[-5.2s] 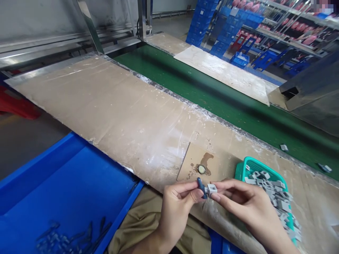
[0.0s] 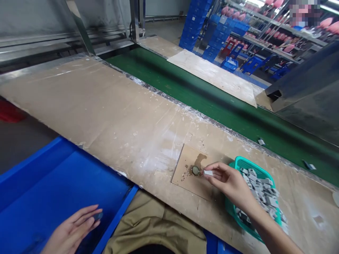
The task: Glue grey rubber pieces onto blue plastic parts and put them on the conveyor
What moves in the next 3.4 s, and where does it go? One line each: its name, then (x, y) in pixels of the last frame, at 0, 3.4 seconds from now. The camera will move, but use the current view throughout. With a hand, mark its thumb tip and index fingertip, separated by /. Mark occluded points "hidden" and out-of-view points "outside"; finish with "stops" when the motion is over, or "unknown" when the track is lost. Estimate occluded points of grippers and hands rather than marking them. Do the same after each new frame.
grey rubber piece: (208, 173) (302, 154)
blue plastic part: (98, 217) (301, 152)
left hand: (99, 216)/(99, 206) (109, 215)/(106, 204)
right hand: (206, 175)/(205, 170) (231, 172)/(225, 163)

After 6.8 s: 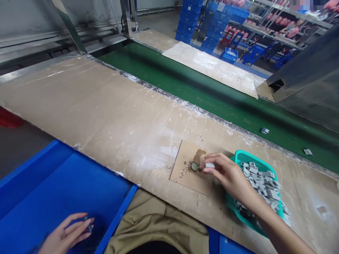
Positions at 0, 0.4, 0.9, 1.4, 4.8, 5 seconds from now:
grey rubber piece: (210, 166) (200, 167) (192, 165) (190, 170) (288, 147) (288, 147)
blue plastic part: (88, 225) (111, 215) (118, 206) (141, 201) (286, 144) (286, 144)
grey rubber piece: hidden hidden hidden hidden (228, 166) (202, 167)
left hand: (93, 222)/(89, 214) (121, 212)/(122, 207) (125, 213)/(124, 202) (151, 199)/(152, 197) unknown
right hand: (206, 168)/(204, 166) (203, 168)/(197, 165) (201, 168)/(198, 164) (201, 174)/(200, 170) (231, 164)/(230, 165) (203, 168)/(198, 163)

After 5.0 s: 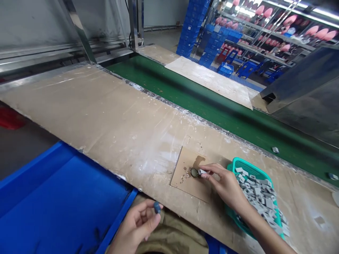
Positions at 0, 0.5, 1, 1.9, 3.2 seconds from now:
grey rubber piece: (202, 172) (197, 173) (195, 191) (244, 130) (307, 154)
blue plastic part: (157, 208) (162, 198) (183, 192) (242, 130) (303, 153)
left hand: (164, 214)/(160, 205) (171, 203)/(171, 196) (188, 198)/(188, 188) unknown
right hand: (203, 173)/(198, 169) (201, 176)/(199, 172) (199, 196)/(199, 189) (248, 131)/(247, 131) (214, 174)/(213, 170)

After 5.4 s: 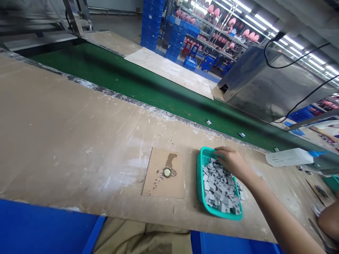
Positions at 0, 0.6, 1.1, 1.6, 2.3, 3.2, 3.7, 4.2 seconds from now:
grey rubber piece: hidden hidden (175, 179) (165, 179) (162, 205) (249, 155) stops
blue plastic part: hidden hidden outside outside (163, 200) (246, 153) stops
right hand: (217, 157)/(212, 158) (213, 163)/(211, 164) (184, 177)/(179, 174) (172, 177)/(168, 175) (166, 214)/(165, 203) (217, 155)/(218, 153) (221, 173)/(217, 166) (177, 175)/(173, 169)

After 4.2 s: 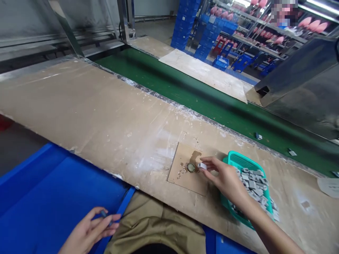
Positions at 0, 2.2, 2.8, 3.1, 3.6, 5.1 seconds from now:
grey rubber piece: (203, 166) (256, 133) stops
blue plastic part: (105, 215) (253, 133) stops
grey rubber piece: hidden hidden (204, 169) (191, 168) (198, 182) (248, 130)
blue plastic part: hidden hidden (98, 218) (125, 213) (178, 189) (244, 129)
right hand: (202, 169)/(199, 162) (243, 184)/(247, 183) (206, 169)/(198, 163) (192, 168)/(187, 164) (200, 186)/(200, 178) (241, 178)/(240, 172)

